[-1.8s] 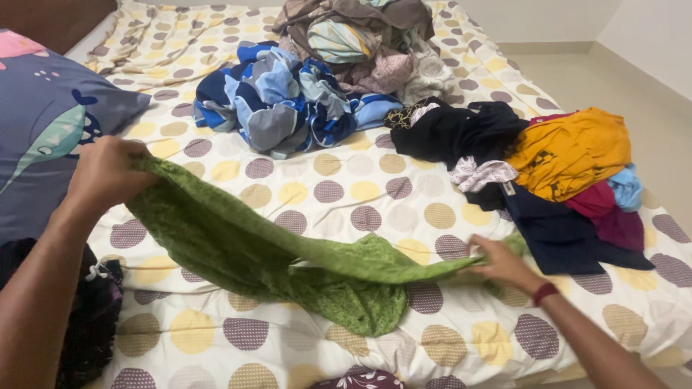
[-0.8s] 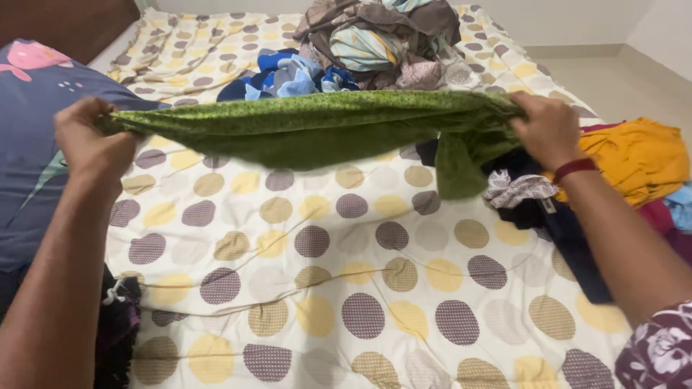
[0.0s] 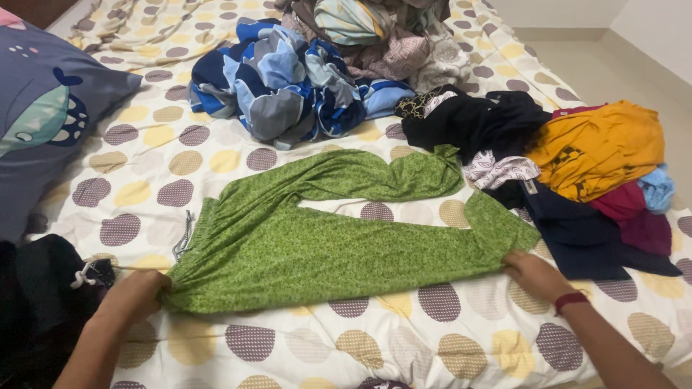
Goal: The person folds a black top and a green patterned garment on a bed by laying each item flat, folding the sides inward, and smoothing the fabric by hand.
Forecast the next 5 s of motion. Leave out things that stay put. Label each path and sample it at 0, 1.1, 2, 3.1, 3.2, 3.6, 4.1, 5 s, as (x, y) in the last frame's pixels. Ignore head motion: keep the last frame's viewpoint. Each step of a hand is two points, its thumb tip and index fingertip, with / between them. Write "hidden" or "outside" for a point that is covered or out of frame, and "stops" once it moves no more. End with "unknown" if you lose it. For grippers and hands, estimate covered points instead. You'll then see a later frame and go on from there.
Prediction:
green patterned pants: (324, 251) (343, 278) (350, 274) (349, 272) (348, 271) (341, 263) (351, 251) (349, 250)
left hand: (155, 302)/(169, 289) (309, 270)/(287, 218) (305, 272)/(320, 203) (307, 272)/(318, 202) (308, 271)/(316, 202) (319, 248)/(310, 225) (239, 196)/(226, 188) (383, 200)/(377, 182)
right hand: (508, 271)/(505, 265) (557, 274)/(567, 267) (467, 159)/(463, 160) (405, 219)/(406, 210) (402, 219)/(404, 210) (427, 200)/(424, 198) (440, 179)/(439, 174) (386, 190)/(389, 183)

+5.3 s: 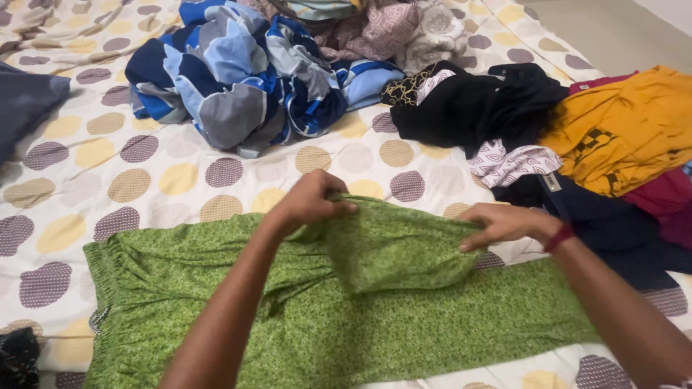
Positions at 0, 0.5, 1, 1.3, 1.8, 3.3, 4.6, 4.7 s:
green patterned pants: (335, 297) (324, 288) (329, 288) (329, 280) (332, 281) (298, 284) stops
left hand: (352, 211)/(344, 206) (288, 204)/(278, 187) (123, 257)/(95, 261) (104, 256)/(70, 259) (142, 223)/(145, 216) outside/(125, 386) outside (77, 386)/(75, 376)
right hand: (463, 249)/(456, 235) (506, 188)/(514, 182) (520, 189)/(531, 189) (546, 161)/(562, 156) (384, 179)/(384, 174) (257, 339)/(258, 340) (316, 329)/(311, 318) (342, 315)/(345, 309)

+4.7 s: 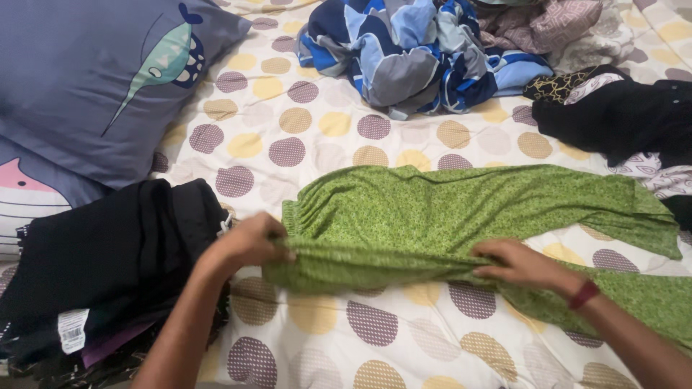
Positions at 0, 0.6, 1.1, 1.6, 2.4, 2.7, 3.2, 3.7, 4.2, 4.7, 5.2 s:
green patterned pants: (449, 236) (453, 214) (453, 209) (439, 207) (429, 217) (436, 191) (447, 196) (475, 185) (498, 205) (508, 259) (521, 267)
left hand: (290, 262)/(284, 256) (296, 192)/(289, 186) (304, 206)/(304, 200) (279, 176)/(281, 170) (261, 106)/(279, 86) (256, 87)/(273, 66) (291, 24)/(311, 4) (288, 57)/(303, 39) (391, 99)/(391, 82) (488, 157)/(469, 127) (523, 220)/(506, 206)
right hand: (474, 274)/(473, 272) (485, 173)/(484, 173) (487, 175)/(488, 170) (479, 175)/(474, 166) (514, 248)/(516, 239) (556, 221)/(559, 213) (542, 251)/(544, 243) (619, 216)/(623, 205) (611, 216)/(614, 208) (574, 201)/(572, 200) (543, 231)/(535, 228)

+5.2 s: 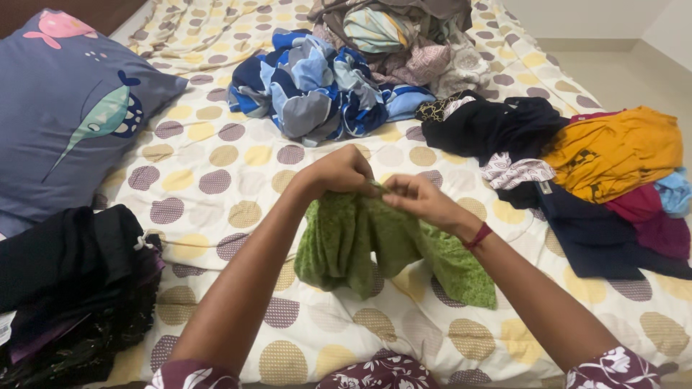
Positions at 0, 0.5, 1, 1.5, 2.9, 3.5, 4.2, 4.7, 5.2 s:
green patterned pants: (378, 232) (347, 243) (342, 247) (338, 249) (370, 207) (355, 270) stops
left hand: (371, 194)/(364, 187) (298, 201)/(293, 199) (273, 205)/(267, 204) (259, 217)/(254, 218) (268, 203)/(261, 205) (278, 217)/(266, 207) (300, 252)/(300, 239) (298, 250)/(300, 239) (306, 248)/(292, 234)
right hand: (387, 201)/(386, 201) (414, 288)/(425, 267) (466, 294)/(455, 283) (432, 200)/(430, 200) (534, 129)/(541, 133) (485, 222)/(500, 212) (490, 235)/(500, 238) (434, 243)/(439, 220) (467, 244)/(487, 249)

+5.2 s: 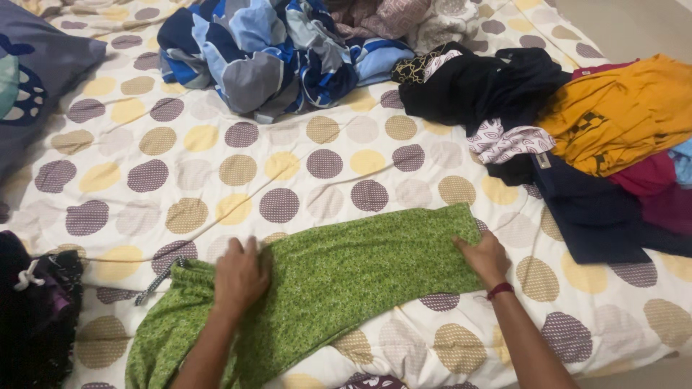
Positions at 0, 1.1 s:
green patterned pants: (324, 281) (282, 226)
left hand: (267, 259)/(250, 243) (24, 224)/(18, 229)
right hand: (453, 240)/(475, 242) (524, 202)/(548, 176)

